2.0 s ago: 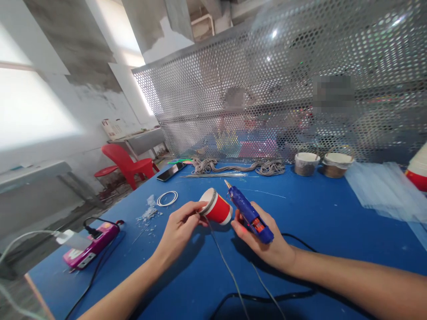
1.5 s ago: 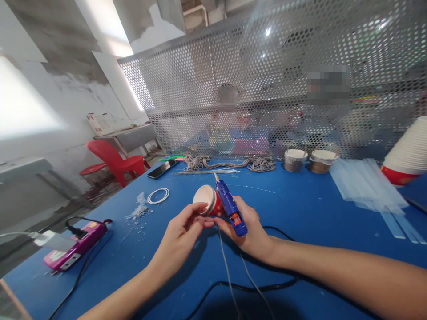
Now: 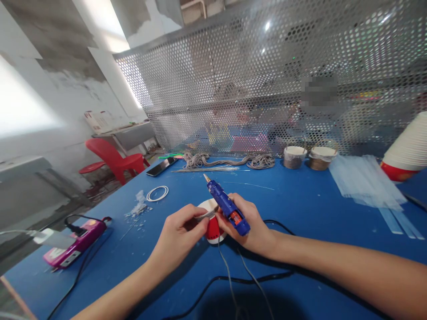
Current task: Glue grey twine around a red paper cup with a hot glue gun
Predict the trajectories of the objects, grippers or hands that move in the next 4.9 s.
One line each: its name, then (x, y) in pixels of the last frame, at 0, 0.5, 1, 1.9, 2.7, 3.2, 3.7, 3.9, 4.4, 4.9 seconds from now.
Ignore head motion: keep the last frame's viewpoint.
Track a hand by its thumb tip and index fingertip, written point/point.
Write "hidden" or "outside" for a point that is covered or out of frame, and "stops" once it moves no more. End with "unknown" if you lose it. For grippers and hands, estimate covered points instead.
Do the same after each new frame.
red paper cup: (212, 222) (210, 228) (210, 228) (209, 221) (200, 196) (199, 200) stops
blue hot glue gun: (227, 206) (227, 204) (225, 206) (231, 204) (232, 217) (230, 208) (228, 211) (227, 213) (223, 217) (218, 221)
grey twine strand: (226, 265) (228, 266) (229, 265) (226, 263) (219, 254) (224, 250) (225, 254) (227, 257) (229, 259) (231, 261)
left hand: (206, 219)/(210, 223) (203, 218)/(203, 230) (200, 212)/(202, 226) (199, 216)/(203, 220) (190, 208)/(195, 199) (188, 207)/(194, 198) (190, 205)/(194, 203) (190, 204)/(192, 205) (192, 203)/(193, 205) (193, 204)/(195, 206)
right hand: (219, 219)/(221, 214) (219, 216)/(220, 210) (217, 219)/(217, 211) (219, 214)/(220, 208) (222, 223)/(226, 224) (221, 219)/(225, 219) (223, 219)/(224, 221) (223, 222)/(222, 219) (218, 224)/(223, 228) (216, 228)/(221, 231)

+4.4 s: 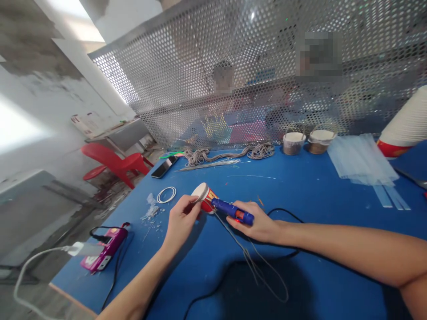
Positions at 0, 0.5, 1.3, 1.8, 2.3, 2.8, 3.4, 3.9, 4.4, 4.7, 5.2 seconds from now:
red paper cup: (206, 198) (206, 199) (207, 202) (208, 203) (207, 203) (207, 203) (209, 203) (209, 200) (209, 202) (215, 200) (217, 210)
blue hot glue gun: (232, 212) (227, 215) (229, 214) (230, 211) (230, 210) (230, 211) (234, 202) (230, 212) (237, 201) (236, 206) (231, 209)
left hand: (201, 203)/(203, 204) (203, 203)/(204, 204) (202, 204)/(203, 207) (202, 204)/(203, 208) (200, 204)/(204, 204) (199, 205)/(206, 206) (196, 208)/(203, 206) (201, 205)/(205, 205) (198, 206)/(204, 205) (206, 210)/(212, 206) (215, 213)/(219, 211)
right hand: (228, 219)/(233, 221) (226, 222)/(231, 224) (228, 220)/(233, 223) (229, 218)/(235, 221) (228, 218)/(237, 222) (228, 219)/(237, 222) (230, 211)/(238, 216) (228, 221)/(236, 224) (232, 209)/(239, 214) (226, 215)/(231, 209) (226, 217)/(230, 213)

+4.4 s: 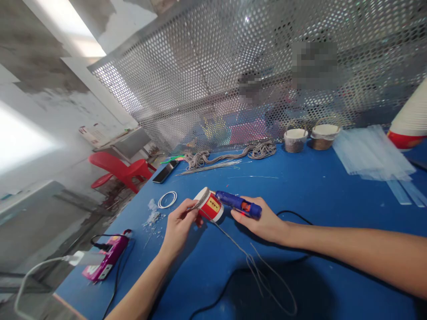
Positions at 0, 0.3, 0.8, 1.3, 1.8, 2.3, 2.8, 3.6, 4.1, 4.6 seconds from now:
red paper cup: (209, 205) (214, 204) (217, 214) (221, 220) (221, 222) (222, 223) (222, 225) (221, 233) (220, 226) (222, 230)
blue hot glue gun: (238, 204) (236, 209) (231, 213) (232, 208) (230, 210) (231, 209) (233, 206) (233, 206) (232, 207) (229, 213)
left hand: (198, 210)/(204, 209) (206, 215)/(213, 209) (215, 217)/(220, 215) (217, 222)/(220, 220) (218, 222)/(221, 221) (217, 221)/(221, 222) (214, 220)/(220, 224) (209, 218)/(215, 228) (211, 222)/(217, 215) (213, 222)/(218, 221)
right hand: (233, 212)/(241, 217) (226, 219)/(231, 213) (227, 221)/(231, 217) (229, 216)/(230, 211) (227, 219)/(231, 215) (228, 216)/(230, 212) (227, 216)/(229, 210) (228, 217)/(229, 210) (230, 219)/(230, 213) (224, 226)/(228, 217)

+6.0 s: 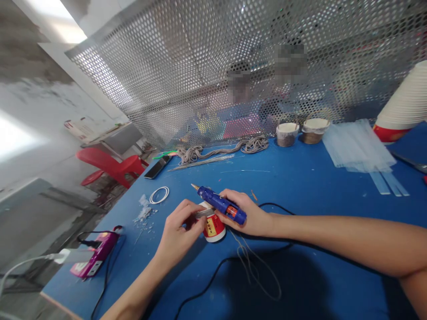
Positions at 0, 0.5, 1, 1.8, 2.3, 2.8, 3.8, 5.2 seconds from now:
red paper cup: (212, 223) (210, 223) (199, 203) (198, 198) (197, 198) (198, 198) (198, 201) (199, 202)
blue hot glue gun: (221, 204) (218, 207) (232, 196) (226, 217) (224, 216) (224, 218) (225, 210) (227, 200)
grey twine strand: (240, 246) (240, 246) (230, 253) stops
left hand: (202, 217)/(208, 214) (199, 217)/(208, 212) (189, 207)/(194, 207) (193, 205)/(196, 208) (196, 206)/(198, 207) (195, 206)/(197, 207) (191, 206)/(194, 209) (188, 208)/(191, 210)
right hand: (219, 218)/(218, 209) (216, 220)/(216, 212) (223, 206)/(226, 205) (226, 224)/(225, 221) (224, 222)/(225, 219) (224, 225)/(226, 220) (225, 217)/(234, 219) (224, 209)/(233, 215)

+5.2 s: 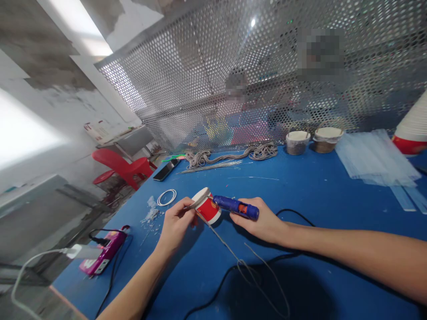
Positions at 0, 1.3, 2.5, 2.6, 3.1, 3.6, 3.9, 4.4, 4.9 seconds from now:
red paper cup: (207, 206) (207, 202) (219, 216) (219, 218) (219, 221) (221, 224) (219, 224) (219, 226) (215, 221)
blue hot glue gun: (235, 206) (236, 215) (232, 208) (232, 209) (231, 211) (231, 207) (232, 202) (233, 202) (229, 210)
left hand: (196, 211)/(199, 213) (201, 209)/(205, 211) (219, 220)/(220, 219) (218, 220)/(219, 219) (216, 220)/(219, 219) (217, 220)/(220, 220) (213, 217)/(212, 228) (211, 219)/(213, 227) (210, 221)/(216, 220)
right hand: (232, 215)/(241, 221) (230, 223)/(239, 227) (225, 217)/(231, 212) (225, 218)/(231, 213) (225, 220)/(229, 214) (226, 215)/(230, 212) (224, 210)/(231, 208) (230, 216)/(228, 211) (228, 221)/(228, 213)

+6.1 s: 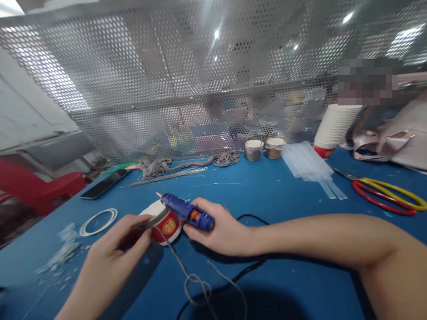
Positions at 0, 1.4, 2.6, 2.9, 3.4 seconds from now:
red paper cup: (162, 223) (155, 224) (147, 232) (146, 231) (145, 238)
blue hot glue gun: (187, 212) (185, 242) (191, 229) (186, 253) (181, 268)
grey twine strand: (188, 276) (184, 270) (176, 284) (165, 276) (161, 285)
left hand: (157, 231)/(156, 225) (148, 238)/(146, 231) (139, 241)/(149, 232) (140, 243)/(149, 231) (142, 249)/(152, 238)
right hand: (185, 230)/(189, 221) (187, 259)/(189, 254) (174, 247)/(185, 255) (168, 269)/(181, 270) (171, 279)/(183, 289)

